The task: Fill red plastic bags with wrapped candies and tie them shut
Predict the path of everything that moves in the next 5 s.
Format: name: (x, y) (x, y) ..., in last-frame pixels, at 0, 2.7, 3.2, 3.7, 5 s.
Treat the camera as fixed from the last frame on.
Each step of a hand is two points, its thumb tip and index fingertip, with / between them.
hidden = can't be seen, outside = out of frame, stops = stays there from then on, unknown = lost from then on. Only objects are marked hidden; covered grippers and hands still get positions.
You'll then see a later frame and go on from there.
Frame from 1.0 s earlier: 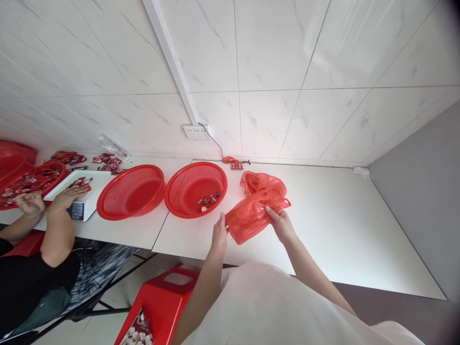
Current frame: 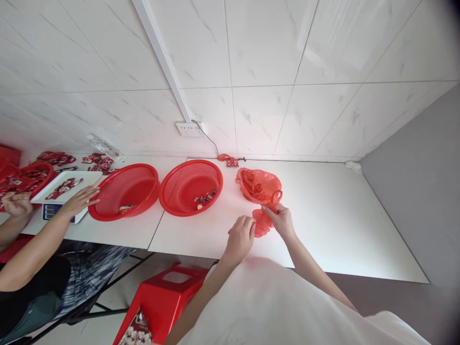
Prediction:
red plastic bag: (262, 220) (242, 222) stops
left hand: (252, 226)/(258, 224) (240, 215)/(239, 217) unknown

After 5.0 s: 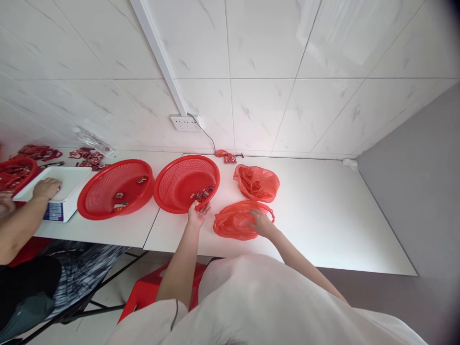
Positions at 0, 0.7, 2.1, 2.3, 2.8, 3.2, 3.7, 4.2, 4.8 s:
red plastic mesh basket: (187, 184) (224, 190) (191, 193) (193, 194) (230, 192) (235, 194) (246, 196) (196, 191) (193, 194)
left hand: (197, 201)/(201, 200) (230, 238)/(229, 226) (204, 234)/(196, 224) (205, 235)/(197, 224) (222, 237)/(218, 226) (232, 236)/(231, 227) (235, 237)/(234, 229) (197, 231)/(193, 224) (194, 236)/(190, 228)
right hand: (248, 222)/(246, 213) (241, 214)/(240, 206) (248, 219)/(248, 218) (248, 214)/(249, 219) (233, 221)/(232, 211) (229, 233)/(223, 218) (234, 229)/(231, 218) (246, 209)/(248, 213) (251, 210)/(248, 207)

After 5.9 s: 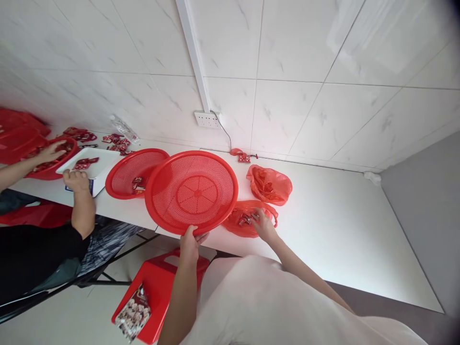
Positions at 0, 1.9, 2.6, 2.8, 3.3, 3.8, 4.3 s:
red plastic mesh basket: (193, 194) (217, 203) hidden hidden hidden (138, 177) (138, 177)
red plastic mesh basket: (132, 173) hidden (205, 157) (209, 164) (203, 162) (204, 169) (196, 175)

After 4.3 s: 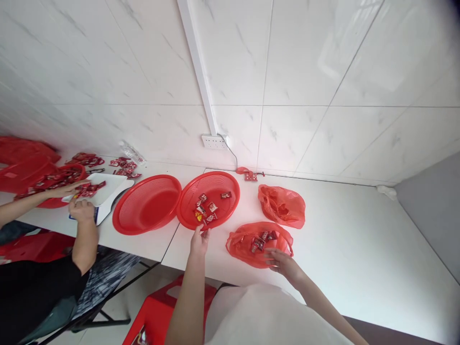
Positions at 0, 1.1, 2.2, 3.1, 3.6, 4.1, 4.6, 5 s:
red plastic bag: (259, 243) (265, 249) (283, 260) (279, 251) (282, 248) (284, 272) (272, 258) (283, 252)
red plastic mesh basket: (208, 200) (219, 200) stops
left hand: (204, 225)/(202, 225) (228, 242)/(224, 246) (248, 278)/(240, 252) (239, 231)/(239, 237) (260, 240)/(258, 227) (276, 239)/(279, 255) (258, 227)/(267, 220) (277, 243)/(283, 244)
right hand: (271, 251)/(265, 250) (306, 236)/(305, 238) (294, 230)/(291, 227) (317, 224)/(312, 223) (306, 233)/(302, 233) (280, 241)/(270, 238) (299, 250)/(294, 250) (295, 248)/(289, 238)

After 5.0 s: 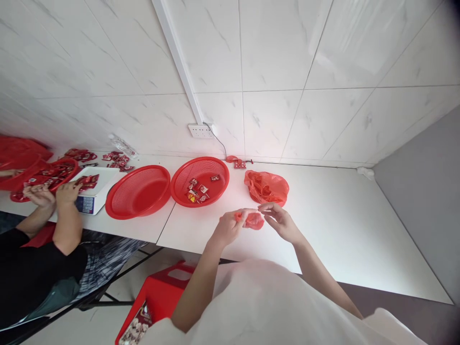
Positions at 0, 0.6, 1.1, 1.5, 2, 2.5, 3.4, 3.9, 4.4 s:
red plastic bag: (252, 220) (251, 239) (252, 233) (252, 236) (249, 236) (251, 229) (243, 228) (259, 239) (242, 237)
left hand: (247, 213)/(256, 216) (232, 205)/(241, 201) (251, 224)/(244, 227) (239, 217)/(238, 216) (239, 216)/(241, 212) (245, 218)/(244, 218) unknown
right hand: (264, 217)/(260, 210) (249, 228)/(242, 211) (255, 223)/(247, 216) (253, 226)/(245, 218) (247, 222)/(251, 227) (253, 213)/(257, 219) (259, 212)/(253, 215) (254, 215)/(245, 216) (265, 218)/(265, 211)

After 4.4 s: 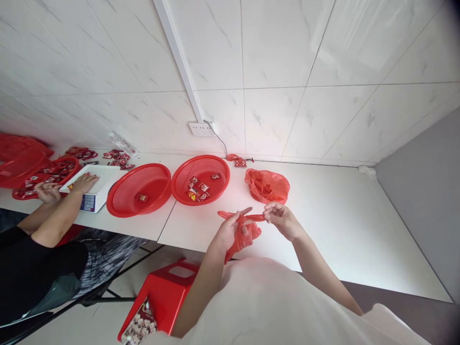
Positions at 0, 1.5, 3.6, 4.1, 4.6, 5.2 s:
red plastic bag: (243, 236) (251, 234) (364, 227) stops
red plastic bag: (267, 187) (267, 187) (267, 187) (259, 196) (249, 207) (249, 203)
left hand: (239, 210)/(252, 211) (238, 207)/(249, 205) (245, 227)/(247, 232) (247, 227)/(248, 226) (248, 202)/(246, 202) (228, 205)/(229, 202)
right hand: (266, 216)/(265, 210) (265, 205)/(263, 216) (272, 203)/(267, 203) unknown

